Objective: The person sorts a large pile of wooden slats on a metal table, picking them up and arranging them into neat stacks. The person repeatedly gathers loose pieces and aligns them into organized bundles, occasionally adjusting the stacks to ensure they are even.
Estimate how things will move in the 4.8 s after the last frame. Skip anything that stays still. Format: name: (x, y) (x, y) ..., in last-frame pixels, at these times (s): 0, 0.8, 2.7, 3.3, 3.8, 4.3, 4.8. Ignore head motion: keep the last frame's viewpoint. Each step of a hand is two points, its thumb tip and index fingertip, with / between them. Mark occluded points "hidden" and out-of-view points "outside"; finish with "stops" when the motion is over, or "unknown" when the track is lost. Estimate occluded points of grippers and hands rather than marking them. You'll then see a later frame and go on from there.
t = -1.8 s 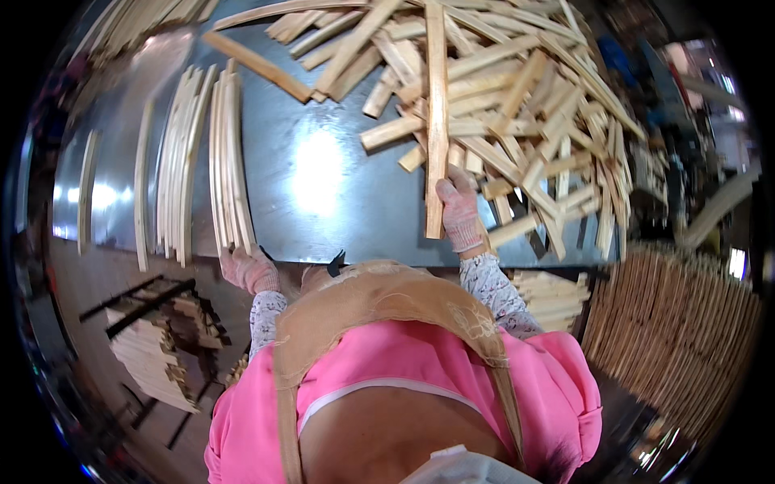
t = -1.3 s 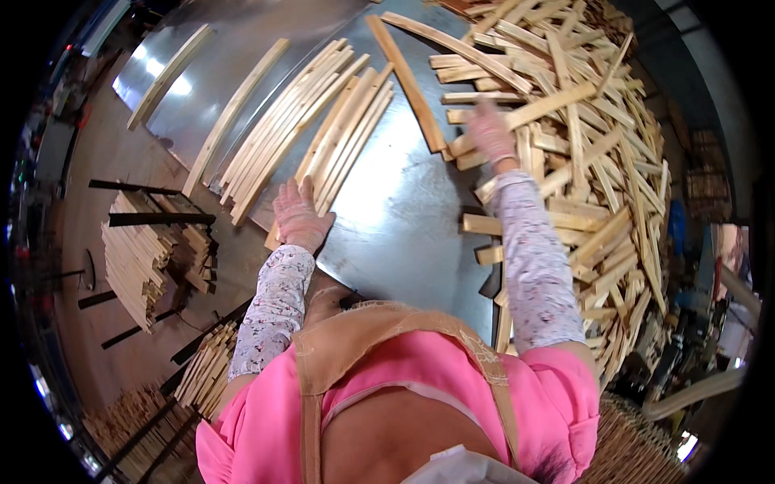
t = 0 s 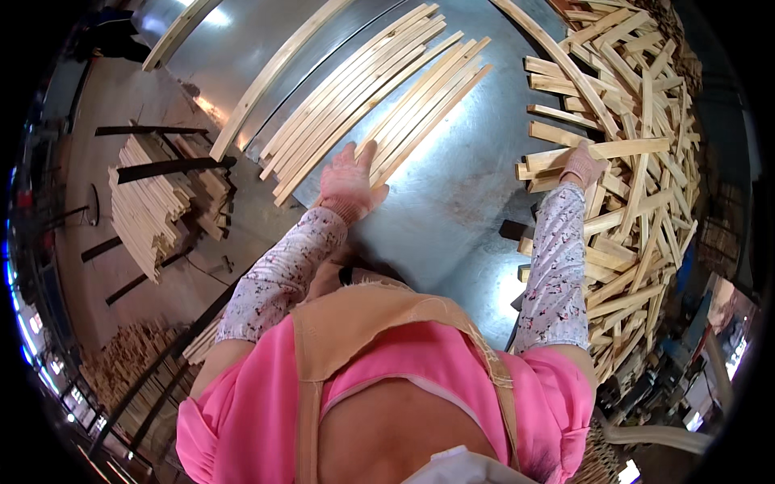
long pale wooden slat: (596, 150) (521, 108) (488, 122) outside hidden hidden hidden
curved wooden slat: (562, 60) (561, 51) (493, 141) hidden hidden hidden hidden
tan wooden slat: hidden hidden hidden hidden (592, 187) (541, 161) (522, 141)
knotty pale wooden slat: hidden hidden hidden hidden (623, 168) (620, 157) (622, 188)
left hand: (383, 188)/(365, 143) (469, 160)/(466, 142) (476, 175)/(465, 164) outside (527, 176)/(527, 163) (529, 195)/(519, 189) (518, 182)/(515, 170)
right hand: (584, 136)/(598, 156) (587, 100)/(594, 94) (490, 159)/(479, 155) (459, 169)/(479, 154) (566, 199)/(580, 205) (619, 185)/(631, 174) (632, 161)/(621, 155)

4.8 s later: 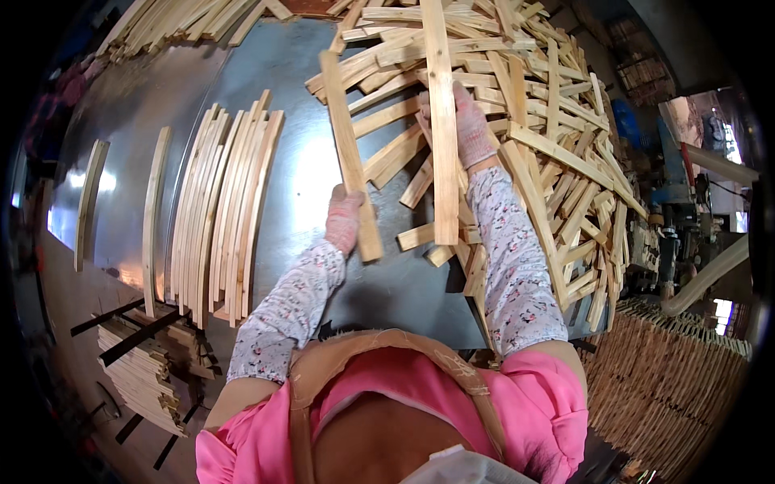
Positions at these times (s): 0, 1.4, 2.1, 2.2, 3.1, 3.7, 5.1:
wide curved wooden slat: hidden (410, 132) outside hidden hidden hidden hidden
yellowish wooden slat: hidden (553, 189) (535, 176) (535, 179) hidden hidden hidden
small bunch of wooden slats: hidden hidden hidden hidden (416, 168) (393, 205) (261, 215)
flat pale wooden slat: hidden (510, 244) (510, 244) (510, 244) (510, 244) (510, 244) (336, 217)
left hand: (359, 193)/(356, 184) (362, 98)/(376, 84) outside (479, 68)/(472, 53) (425, 209)/(423, 202) (380, 216)/(400, 212) (272, 260)/(252, 231)
right hand: (438, 87)/(426, 92) (528, 252)/(539, 230) (525, 207)/(546, 206) (516, 194)/(543, 198) (505, 176)/(511, 169) (420, 297)/(429, 269) (326, 233)/(337, 216)

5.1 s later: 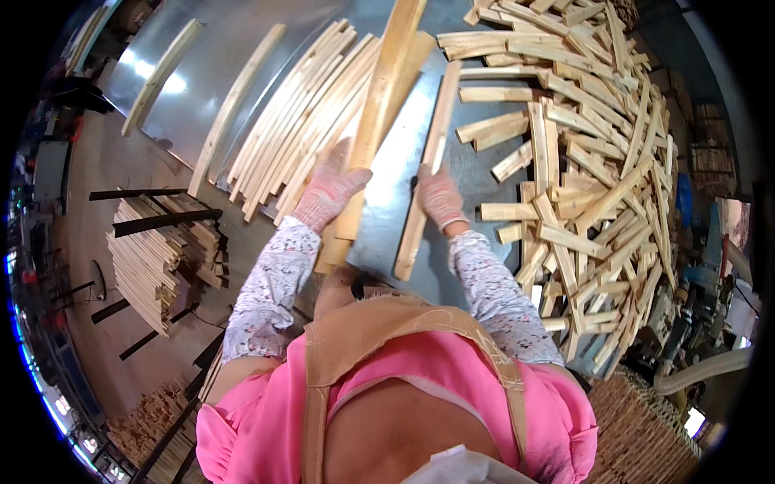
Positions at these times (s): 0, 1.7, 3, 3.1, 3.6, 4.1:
bundle of aligned wooden slats: (303, 121) (303, 121) (303, 121) (303, 121) (337, 127) (358, 162)
few stacked wooden slats: hidden hidden (427, 90) (404, 134) hidden hidden
light wooden slat: hidden hidden (474, 133) (446, 161) hidden hidden
left hand: (368, 171)/(354, 139) outside (363, 179)/(351, 148) (349, 212)/(340, 184) (283, 108)/(265, 90) (317, 159)/(305, 142)
right hand: (415, 174)/(429, 163) (434, 150)/(447, 138) (443, 168)/(445, 164) (408, 202)/(419, 196) (348, 171)/(373, 164) (392, 136)/(417, 132)

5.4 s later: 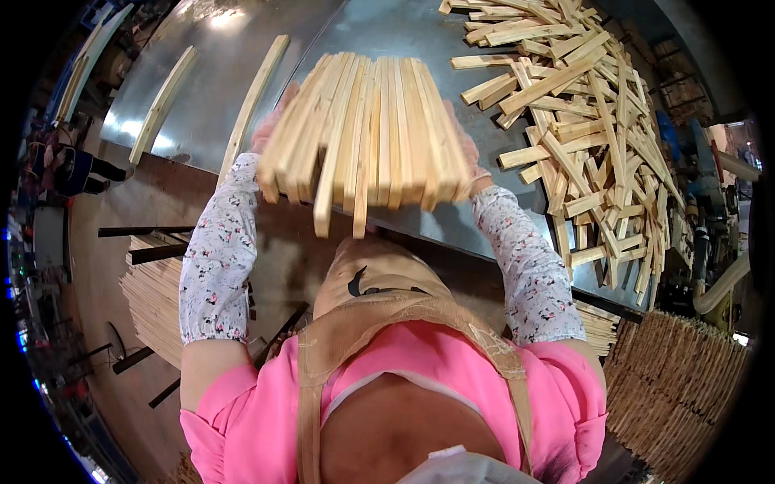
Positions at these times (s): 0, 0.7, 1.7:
bundle of aligned wooden slats: (366, 131) (374, 144) (374, 146)
narrow wooden slat: hidden (432, 148) (449, 145)
left hand: (293, 101)/(305, 92) (388, 58)/(385, 52) (382, 67)/(379, 59)
right hand: (431, 126)/(434, 109) (431, 164)/(428, 162) (458, 155)/(438, 160)

